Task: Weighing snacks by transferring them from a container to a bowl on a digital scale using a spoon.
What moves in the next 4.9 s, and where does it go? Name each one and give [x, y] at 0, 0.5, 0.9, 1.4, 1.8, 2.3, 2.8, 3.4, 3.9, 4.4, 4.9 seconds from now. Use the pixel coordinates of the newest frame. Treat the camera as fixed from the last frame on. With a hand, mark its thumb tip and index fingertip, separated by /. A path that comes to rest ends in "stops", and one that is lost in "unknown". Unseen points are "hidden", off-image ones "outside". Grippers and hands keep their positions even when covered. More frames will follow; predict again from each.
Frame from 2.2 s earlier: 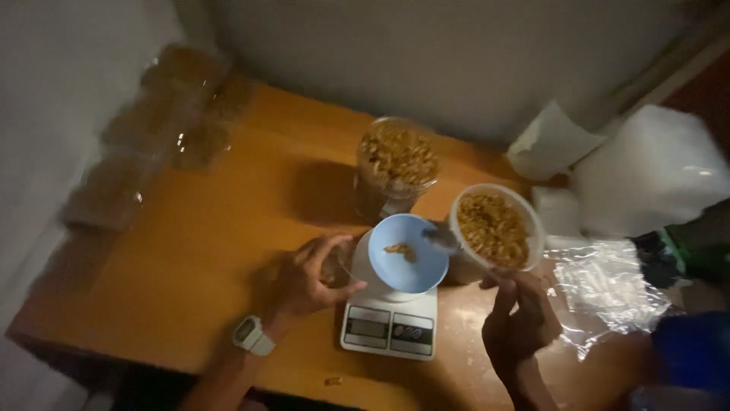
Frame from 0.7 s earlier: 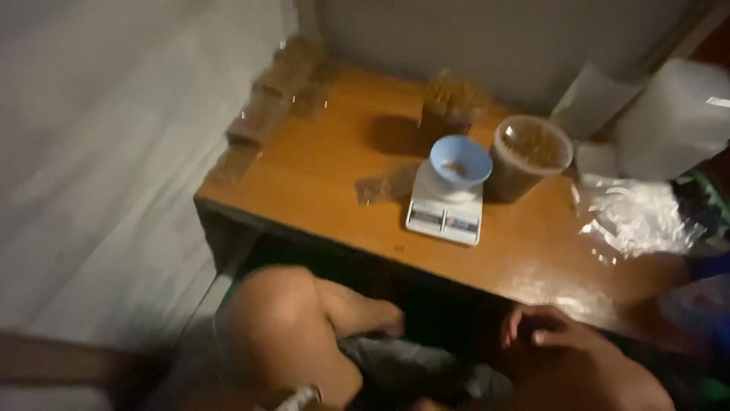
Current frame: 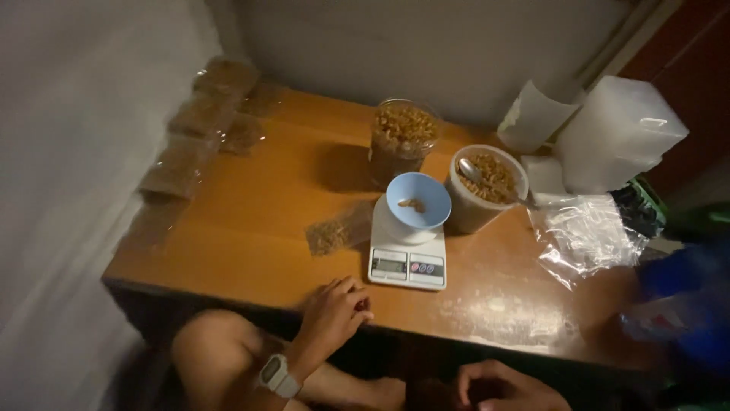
metal spoon: [493, 186] [493, 186] [518, 231] [473, 249] [466, 254] [449, 272] [463, 263] [465, 263] [444, 269] [470, 261] [452, 272]
small clear bag with snacks: [335, 233] [335, 233] [345, 270] [346, 256] [360, 266] [362, 278] stops
left hand: [374, 316]/[370, 308] [387, 274]/[363, 240] [359, 297]/[342, 246] [357, 276]/[348, 233] [384, 284]/[363, 234] [391, 286]/[375, 244] [390, 287]/[376, 245] [393, 291]/[378, 247] stops
right hand: outside [513, 313]/[505, 323] [538, 242]/[561, 231] [504, 252]/[495, 256] [469, 257]/[463, 263] [454, 270]/[452, 273] [473, 269]/[472, 269] [472, 264]/[468, 268] [461, 277]/[455, 285] [477, 263]/[471, 270] [468, 275]/[469, 275]

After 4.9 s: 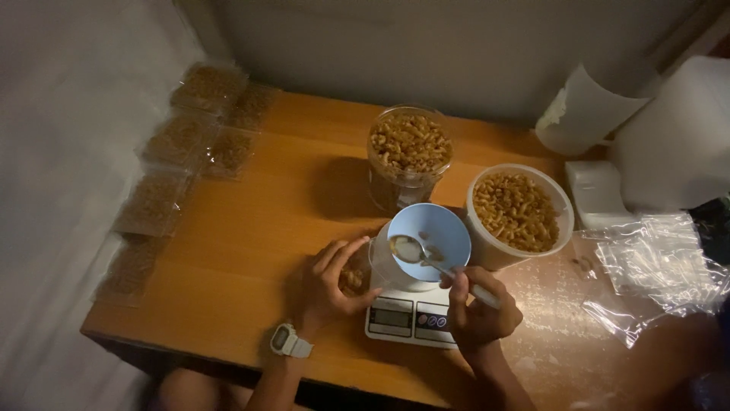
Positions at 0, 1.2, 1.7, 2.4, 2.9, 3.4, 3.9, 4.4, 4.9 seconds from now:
metal spoon: [440, 269] [471, 255] [448, 259] [439, 267] [438, 268] [457, 253] [439, 268] [460, 264] [469, 262]
right hand: [467, 271]/[469, 271] [495, 254]/[487, 259] [465, 254]/[461, 259] [479, 273]/[466, 269] [456, 270]/[456, 270] [485, 258]/[479, 256] [461, 269]/[455, 272] [481, 264]/[477, 270] [490, 263]/[485, 277]

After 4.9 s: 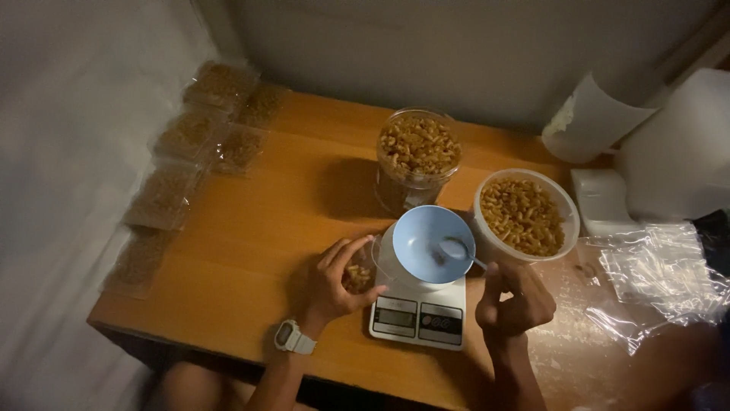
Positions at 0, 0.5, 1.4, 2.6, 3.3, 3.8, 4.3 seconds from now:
metal spoon: [476, 261] [442, 264] [538, 243] stops
small clear bag with snacks: [362, 271] [363, 272] [327, 334] [346, 372] [362, 383] [354, 382] [322, 383]
left hand: [387, 288]/[370, 240] [388, 287]/[371, 240] [318, 299]/[362, 304] [346, 336]/[347, 347] [362, 343]/[364, 348] [361, 344]/[347, 361] [328, 325]/[336, 336]
right hand: [497, 263]/[492, 276] [481, 277]/[474, 278] [410, 320]/[407, 306] [359, 352]/[386, 362] [366, 350]/[383, 362] [364, 350]/[407, 356] [370, 350]/[375, 355]

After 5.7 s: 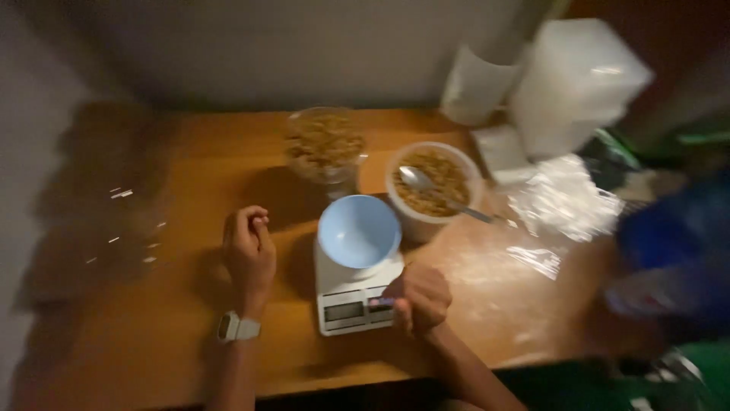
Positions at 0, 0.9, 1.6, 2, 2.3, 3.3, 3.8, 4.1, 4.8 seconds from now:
empty clear zip bag: hidden hidden [382, 296] [349, 304] [334, 313] [322, 304] [324, 295] [314, 291] [292, 240]
left hand: [255, 222]/[262, 216] [320, 268]/[315, 253] [408, 321]/[361, 260] [377, 310]/[364, 284] [363, 333]/[358, 301] [320, 289]/[288, 272] [313, 286]/[289, 274] [329, 314]/[295, 268] [285, 242]/[303, 203]
right hand: [412, 297]/[398, 294] [531, 259]/[556, 258] [410, 307]/[408, 302] [390, 347]/[373, 301] [359, 345]/[343, 322] [361, 346]/[333, 327] [364, 318]/[353, 313] [368, 315]/[348, 306] [477, 221]/[508, 200]

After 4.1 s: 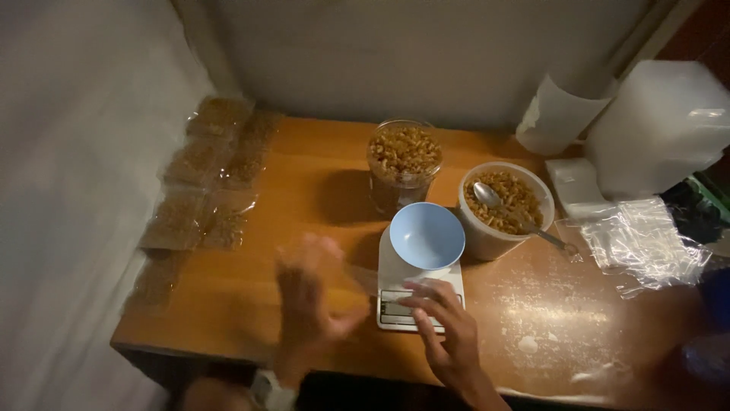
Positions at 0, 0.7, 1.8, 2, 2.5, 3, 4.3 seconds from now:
metal spoon: [518, 218] [518, 218] [512, 171] [510, 166] [517, 168] [512, 168] [518, 160]
empty clear zip bag: [365, 283] [346, 238] [350, 222] [349, 221] [353, 214] stops
left hand: [377, 308]/[351, 259] [341, 239]/[358, 206] [328, 217]/[364, 199] [330, 218]/[364, 200] [337, 212]/[370, 198] stops
right hand: [414, 312]/[395, 302] [531, 238]/[567, 219] [530, 219]/[521, 221] [530, 225]/[513, 228] [521, 230]/[510, 235] [535, 225]/[514, 236] [523, 228]/[511, 228]

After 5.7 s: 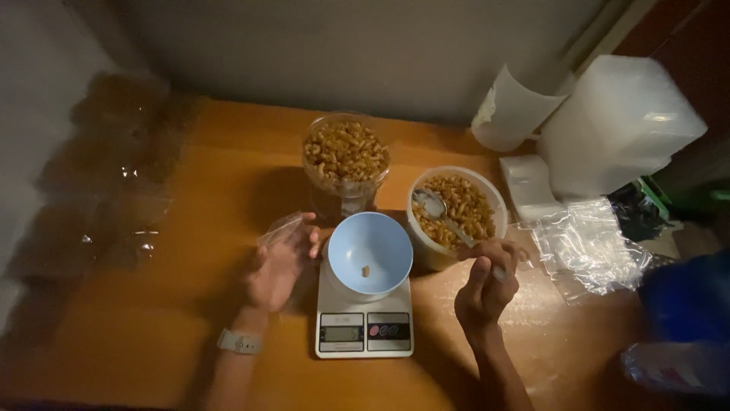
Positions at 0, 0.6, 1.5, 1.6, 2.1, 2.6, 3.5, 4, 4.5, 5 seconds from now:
metal spoon: [459, 232] [464, 234] [464, 243] [476, 235] [466, 239] [466, 237] [461, 238] [462, 231] [467, 235] [466, 235]
right hand: [489, 260]/[468, 257] [486, 259]/[469, 259] [490, 270]/[479, 264] [494, 261]/[481, 258] [497, 258]/[479, 259] [490, 254]/[475, 261] [493, 266]/[475, 265] [487, 248]/[474, 252] [489, 250]/[474, 261] [498, 245]/[482, 254]

